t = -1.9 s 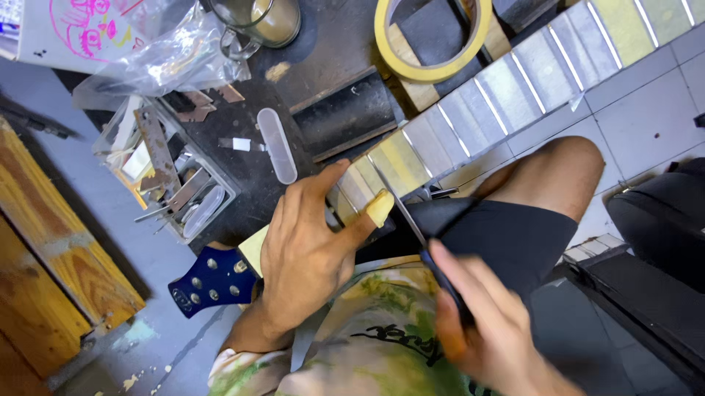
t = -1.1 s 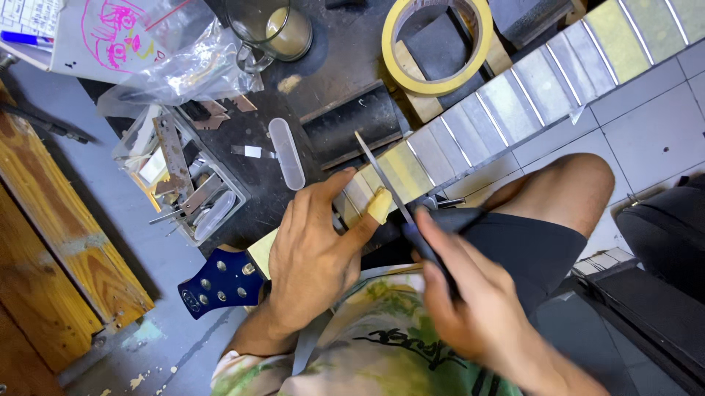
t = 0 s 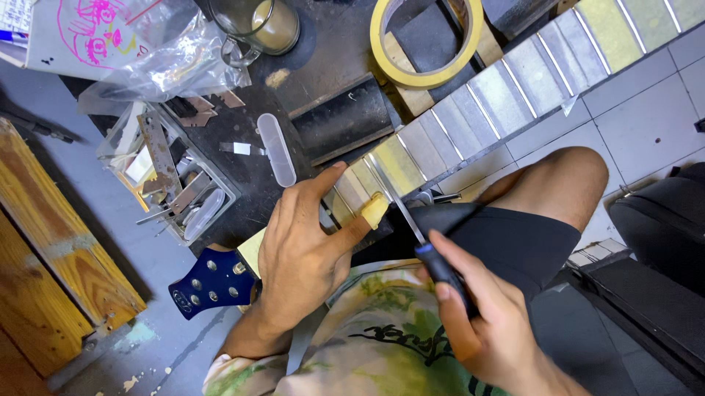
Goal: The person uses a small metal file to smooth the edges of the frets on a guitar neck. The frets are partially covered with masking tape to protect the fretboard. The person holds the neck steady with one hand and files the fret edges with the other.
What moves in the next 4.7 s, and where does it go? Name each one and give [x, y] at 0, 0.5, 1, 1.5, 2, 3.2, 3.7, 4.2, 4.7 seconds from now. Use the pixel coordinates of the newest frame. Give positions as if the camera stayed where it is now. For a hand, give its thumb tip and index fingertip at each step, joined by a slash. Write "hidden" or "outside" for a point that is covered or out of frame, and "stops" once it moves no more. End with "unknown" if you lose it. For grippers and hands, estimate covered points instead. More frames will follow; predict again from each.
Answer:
small metal file with blue-black handle: [421, 241] [418, 245] [427, 260] [409, 223] [396, 209] [418, 228] [397, 211] [424, 253] [385, 198]
left hand: [350, 220]/[369, 215] [335, 226]/[371, 200] [331, 229]/[370, 192] [348, 223]/[372, 208] [334, 231]/[381, 202] [358, 222]/[366, 220] [342, 223]/[377, 210] [350, 225]/[368, 219] [344, 225]/[365, 198]
right hand: [444, 286]/[439, 235] [437, 290]/[429, 235] [448, 303]/[433, 254] [431, 271]/[433, 221] [423, 263]/[412, 220] [438, 273]/[439, 225] [422, 262]/[418, 217] [444, 299]/[443, 258] [406, 250]/[398, 204]

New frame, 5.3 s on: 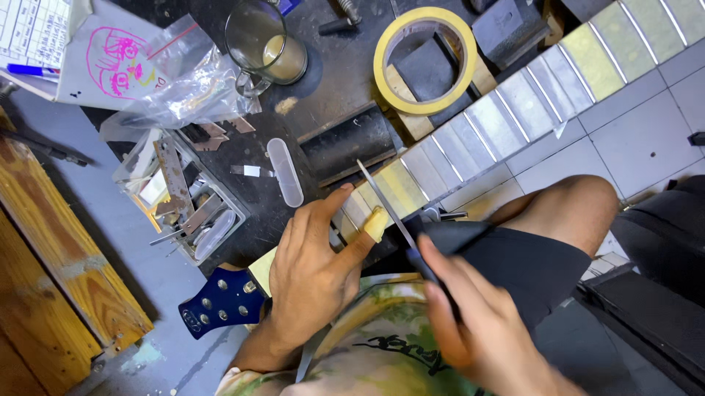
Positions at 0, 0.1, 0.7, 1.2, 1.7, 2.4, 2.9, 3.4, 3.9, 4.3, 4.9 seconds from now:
small metal file with blue-black handle: [410, 243] [434, 276] [422, 239] [440, 255] [425, 273] [414, 262] [400, 230] [408, 252] [439, 286] [429, 275] [400, 229]
left hand: [346, 240]/[367, 233] [350, 241]/[372, 229] [354, 242]/[368, 230] [370, 238]/[351, 221] [356, 242]/[370, 235] [363, 237]/[374, 218] [353, 237]/[378, 215] [355, 240]/[374, 231] [349, 238]/[378, 224] [358, 233]/[381, 212] [352, 236]/[369, 228]
right hand: [432, 293]/[426, 241] [450, 319]/[443, 271] [437, 286]/[440, 240] [455, 306]/[457, 259] [442, 319]/[438, 288] [435, 302]/[431, 262] [421, 293]/[422, 250] [422, 303]/[421, 266] [448, 326]/[445, 300] [439, 315]/[437, 279] [425, 284]/[427, 240]

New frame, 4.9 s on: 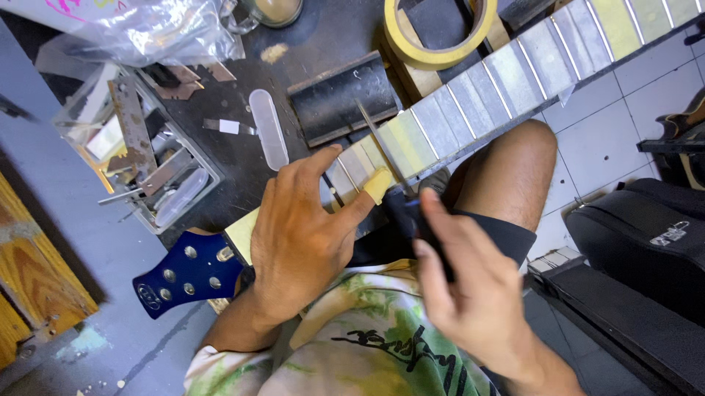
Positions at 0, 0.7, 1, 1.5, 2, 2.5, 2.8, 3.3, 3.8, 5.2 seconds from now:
small metal file with blue-black handle: [405, 188] [432, 253] [432, 247] [436, 249] [417, 216] [435, 248] [427, 230] [432, 238] [404, 186] [409, 203]
left hand: [350, 197]/[371, 187] [375, 214]/[354, 215] [359, 211]/[373, 198] [361, 201]/[380, 189] [372, 206]/[373, 165] [348, 203]/[383, 190] [354, 203]/[383, 187] [356, 198]/[376, 185] [354, 211]/[382, 191] [351, 204]/[383, 187]
right hand: [430, 249]/[436, 201] [450, 297]/[451, 261] [452, 295]/[442, 263] [450, 292]/[450, 262] [438, 269]/[433, 231] [451, 291]/[447, 258] [437, 288]/[427, 246] [444, 285]/[432, 242] [417, 256]/[417, 202] [423, 258]/[423, 209]

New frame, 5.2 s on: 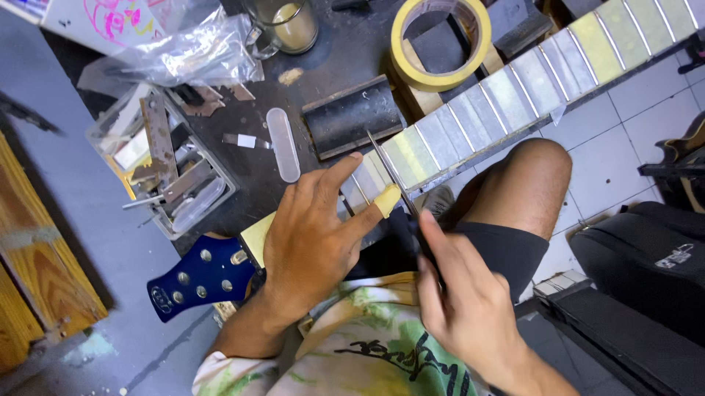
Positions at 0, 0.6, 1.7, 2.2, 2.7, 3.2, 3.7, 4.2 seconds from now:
small metal file with blue-black handle: [412, 209] [427, 235] [428, 230] [431, 232] [429, 235] [431, 237] [428, 241] [426, 240]
right hand: [427, 261]/[426, 214] [440, 280]/[438, 241] [438, 280]/[437, 238] [442, 282]/[434, 242] [444, 281]/[432, 246] [445, 285]/[435, 249] [435, 290]/[432, 248] [437, 291]/[434, 247]

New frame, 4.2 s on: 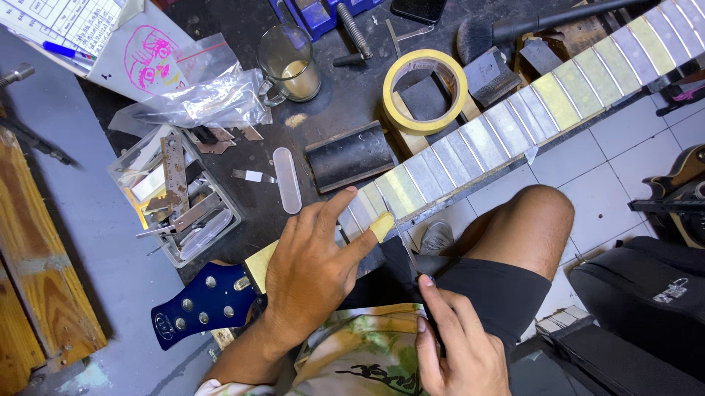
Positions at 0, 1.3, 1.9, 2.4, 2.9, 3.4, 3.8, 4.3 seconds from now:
small metal file with blue-black handle: [416, 271] [406, 241] [427, 280] [415, 259] [409, 250] [415, 257] [409, 244] [427, 277]
right hand: [427, 320]/[423, 277] [416, 308]/[411, 257] [437, 331]/[431, 286] [428, 308]/[426, 262] [424, 303]/[419, 259] [429, 308]/[423, 265] [423, 304]/[421, 256] [439, 319]/[433, 277]

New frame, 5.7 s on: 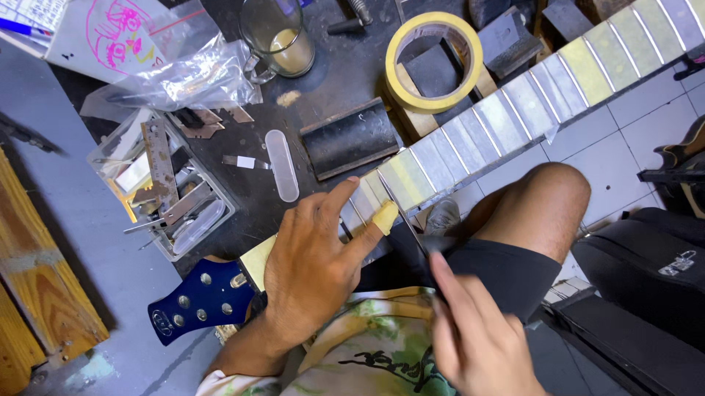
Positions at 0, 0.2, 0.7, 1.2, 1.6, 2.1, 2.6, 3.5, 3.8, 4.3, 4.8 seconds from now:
small metal file with blue-black handle: [424, 251] [405, 220] [425, 257] [438, 270] [439, 275] [417, 245] [403, 215] [429, 268] [434, 269] [403, 218] [436, 256]
left hand: [361, 226]/[387, 207] [365, 227]/[380, 213] [359, 235]/[379, 222] [368, 231]/[382, 212] [370, 227]/[382, 210] [369, 228]/[379, 214] [360, 227]/[382, 210] [364, 228]/[371, 230] [366, 231]/[384, 213] [364, 231]/[384, 216] [362, 233]/[378, 227]
right hand: [436, 304]/[433, 253] [423, 281]/[421, 229] [441, 307]/[434, 270] [450, 319]/[433, 279] [454, 319]/[433, 274] [432, 290]/[430, 244] [419, 282]/[422, 228] [446, 310]/[446, 275] [447, 308]/[442, 273] [425, 286]/[422, 237] [460, 302]/[460, 259]

